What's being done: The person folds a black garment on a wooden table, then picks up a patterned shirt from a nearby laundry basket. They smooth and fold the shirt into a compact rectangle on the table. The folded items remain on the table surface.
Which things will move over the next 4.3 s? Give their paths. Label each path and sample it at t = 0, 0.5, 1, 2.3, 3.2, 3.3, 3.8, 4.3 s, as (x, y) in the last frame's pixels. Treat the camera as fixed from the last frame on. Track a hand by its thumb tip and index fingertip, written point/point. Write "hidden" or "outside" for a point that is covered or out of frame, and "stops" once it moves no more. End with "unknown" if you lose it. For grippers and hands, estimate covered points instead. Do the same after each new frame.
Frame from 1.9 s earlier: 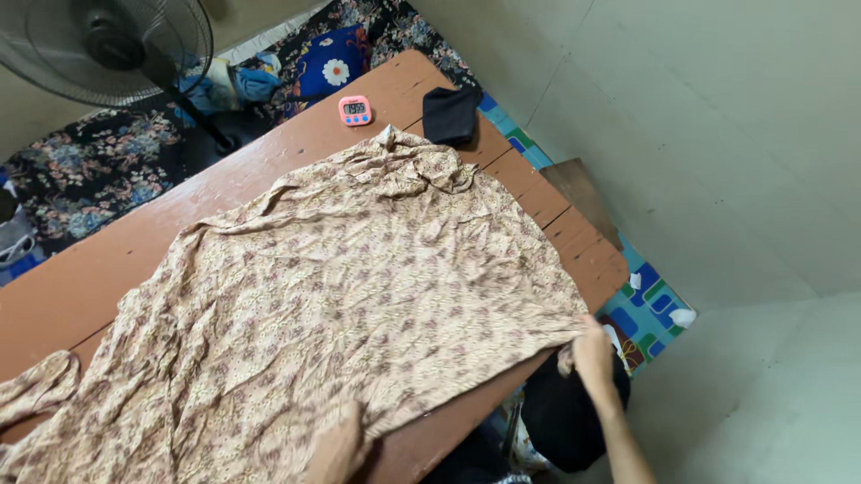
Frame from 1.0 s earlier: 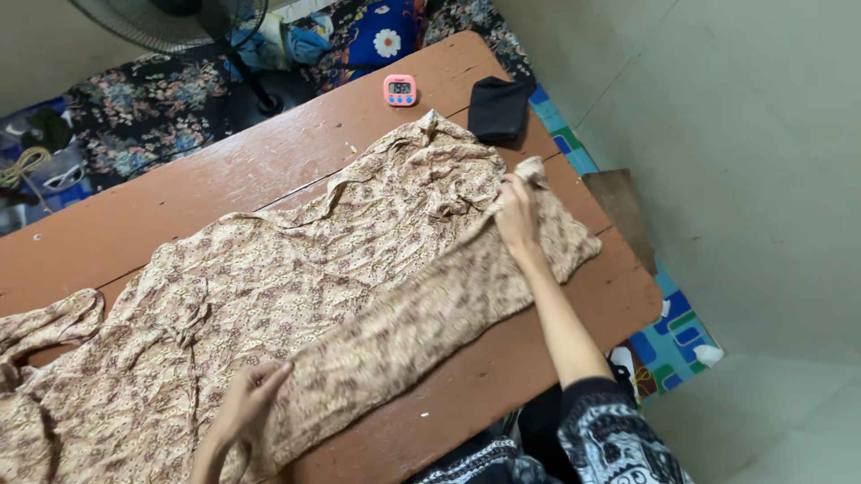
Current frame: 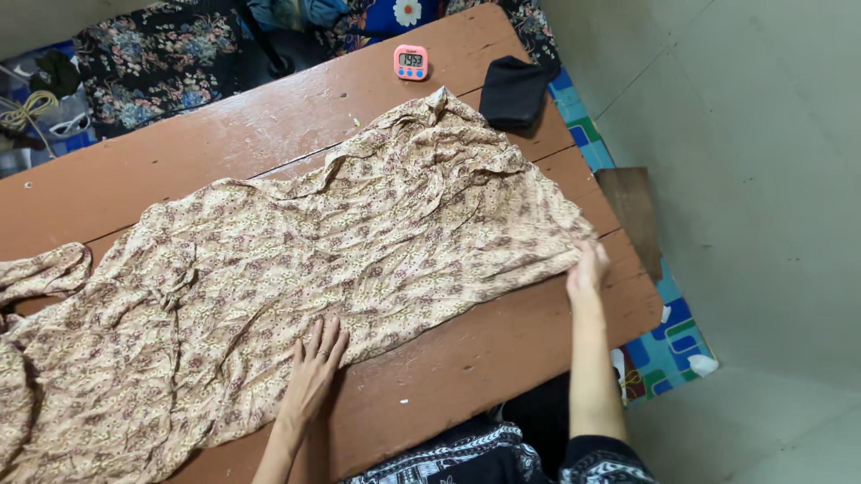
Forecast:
beige floral patterned shirt: (289, 282) (323, 306) (318, 310) (204, 322) (121, 356) (131, 353) (208, 319) (204, 315)
left hand: (324, 360)/(345, 325) (404, 391)/(422, 356) (249, 417)/(242, 388) outside outside outside (36, 435)/outside outside
right hand: (576, 238)/(585, 239) (637, 249)/(677, 245) (391, 321)/(383, 302) (163, 418)/(184, 409) (191, 368)/(211, 358) (194, 365)/(218, 354) (167, 368)/(188, 362) (152, 362)/(163, 347)

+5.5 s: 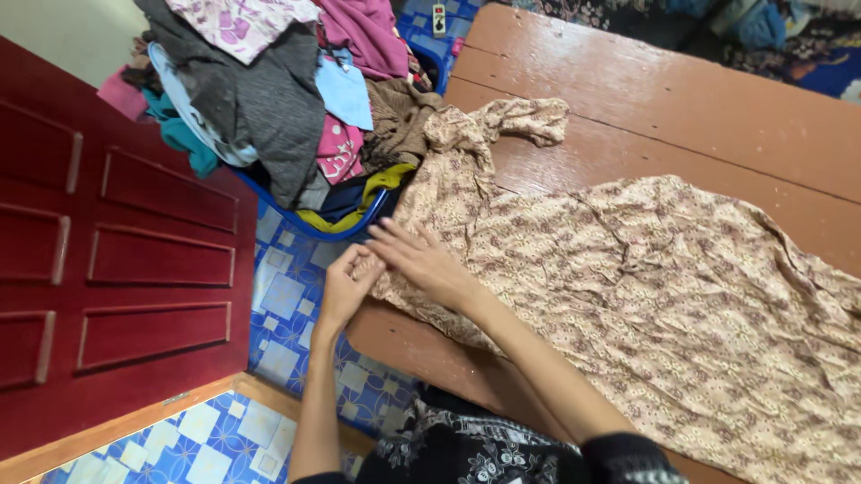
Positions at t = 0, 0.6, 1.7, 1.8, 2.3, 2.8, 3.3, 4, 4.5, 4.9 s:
beige floral patterned shirt: (646, 296) (618, 311) (652, 295) (651, 295) (652, 289) (641, 297) (655, 311) (678, 337) (709, 351) (737, 363)
left hand: (382, 262)/(375, 258) (343, 265)/(342, 258) (323, 256)/(329, 253) (322, 255)/(330, 251) (314, 269)/(312, 265) (317, 274)/(314, 272) (484, 297)/(473, 270) (478, 282)/(455, 257) (667, 356)/(670, 318) (685, 287)/(713, 265)
right hand: (406, 271)/(380, 242) (513, 183)/(527, 156) (561, 275)/(558, 260) (564, 268)/(563, 257) (607, 319)/(607, 307) (595, 354)/(595, 342) (563, 338)/(576, 311) (770, 447)/(811, 437) outside outside

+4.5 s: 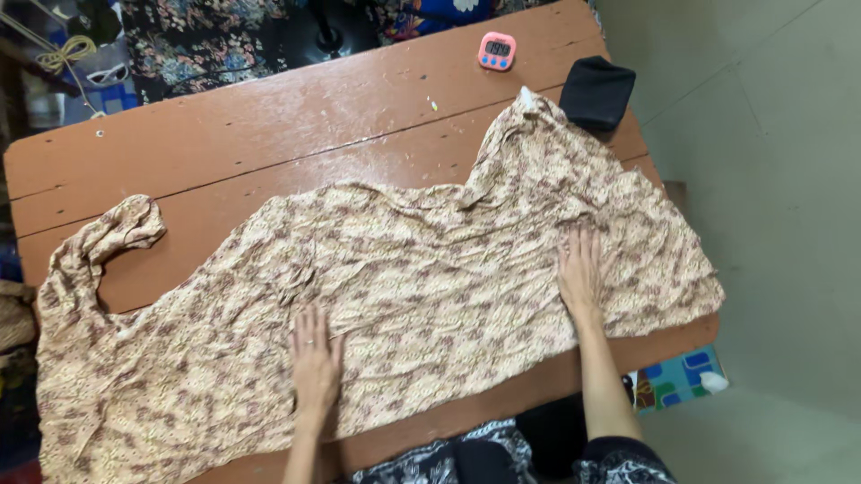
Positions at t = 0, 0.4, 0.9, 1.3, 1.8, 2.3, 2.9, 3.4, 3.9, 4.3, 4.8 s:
beige floral patterned shirt: (377, 302) (401, 296) (414, 291) (418, 269) (413, 300) (418, 290) (426, 309) (412, 318) (383, 318) (398, 332) (365, 357)
left hand: (345, 336)/(320, 306) (338, 263)/(341, 232) (368, 219)/(365, 213) (336, 204)/(340, 179) (335, 280)/(344, 249) (323, 246)/(331, 219) (349, 290)/(362, 273) (357, 364)/(371, 339) (392, 359)/(389, 323) (404, 377)/(400, 341) (284, 348)/(286, 327)
right hand: (560, 247)/(575, 225) (519, 180)/(502, 149) (544, 121)/(541, 109) (622, 92)/(614, 73) (662, 227)/(657, 201) (662, 115)/(647, 96) (719, 207)/(709, 189) (704, 301)/(696, 284) (601, 292)/(607, 267) (614, 306)/(622, 278) (381, 353)/(373, 329)

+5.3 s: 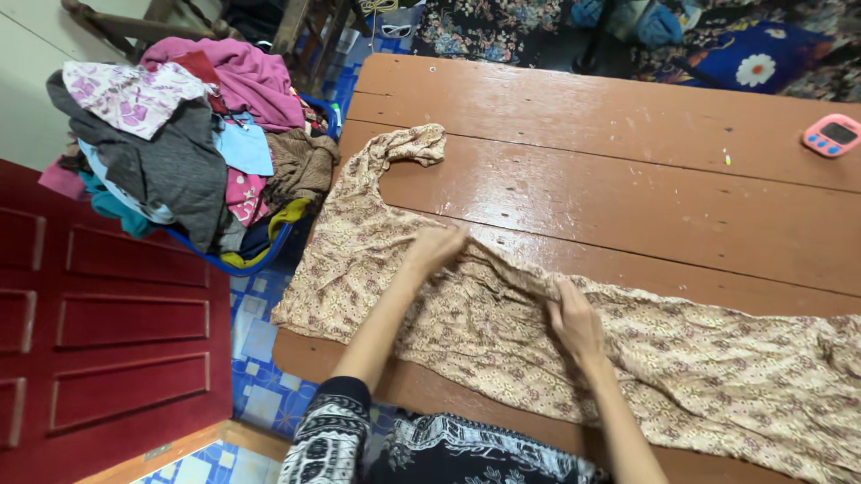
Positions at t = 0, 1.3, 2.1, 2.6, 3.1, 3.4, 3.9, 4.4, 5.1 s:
beige floral patterned shirt: (531, 336) (526, 327) (540, 326) (541, 324) (519, 311) (521, 310) (580, 335) (602, 344) (649, 349)
left hand: (462, 242)/(462, 240) (268, 225)/(266, 226) (321, 265)/(300, 270) (295, 246)/(309, 253) (280, 227)/(262, 204) (287, 238)/(277, 211) (460, 292)/(438, 260) (552, 299)/(528, 264) (542, 303)/(528, 277)
right hand: (547, 301)/(555, 286) (581, 321)/(583, 304) (551, 342)/(555, 321) (560, 313)/(564, 306) (532, 346)/(531, 326) (521, 347)/(522, 319) (718, 344)/(751, 328) outside (744, 357)/(765, 330)

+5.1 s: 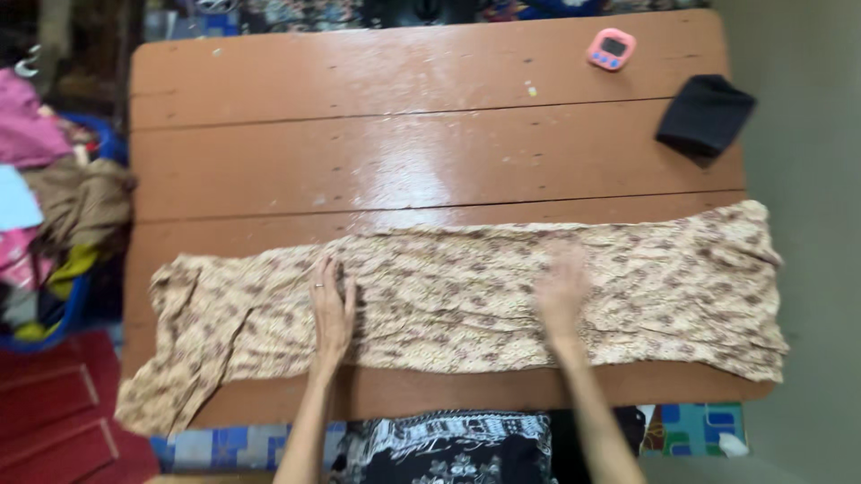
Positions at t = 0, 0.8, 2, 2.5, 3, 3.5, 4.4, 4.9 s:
beige floral patterned shirt: (457, 298) (379, 291) (365, 291) (353, 296) (347, 296) (391, 289) (380, 296) (376, 291)
left hand: (350, 284)/(330, 262) (144, 395)/(138, 388) (130, 269)/(107, 261) (169, 299)/(160, 278) (163, 288)/(167, 281) (175, 282)/(169, 269) (146, 265)/(112, 250) (203, 364)/(207, 384)
right hand: (542, 280)/(552, 251) (346, 302)/(336, 269) (271, 374)/(281, 364) (263, 411)/(232, 407) (237, 407)/(247, 401) (361, 281)/(362, 272) (327, 280)/(340, 268) (335, 291)/(348, 259)

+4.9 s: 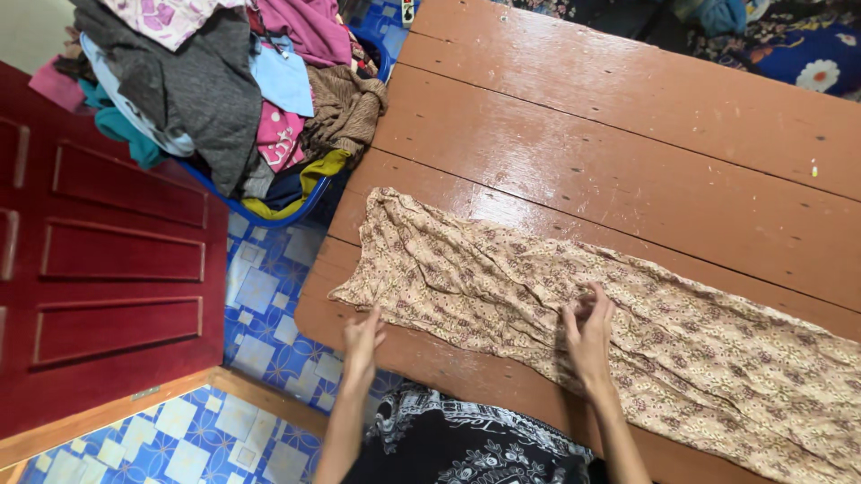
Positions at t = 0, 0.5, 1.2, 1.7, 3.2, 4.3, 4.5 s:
beige floral patterned shirt: (599, 323) (625, 336) (607, 339) (693, 389) (764, 415) (641, 354) (650, 347)
left hand: (378, 307)/(371, 325) (444, 252)/(410, 255) (338, 230)/(310, 213) (495, 283)/(485, 268) (599, 332)/(585, 325) (685, 299)/(670, 268) (724, 312)/(731, 280)
right hand: (564, 306)/(589, 281) (514, 323)/(519, 289) (528, 320)/(545, 289) (532, 325)/(561, 261) outside (815, 334)/(815, 316) (840, 332)/(849, 316)

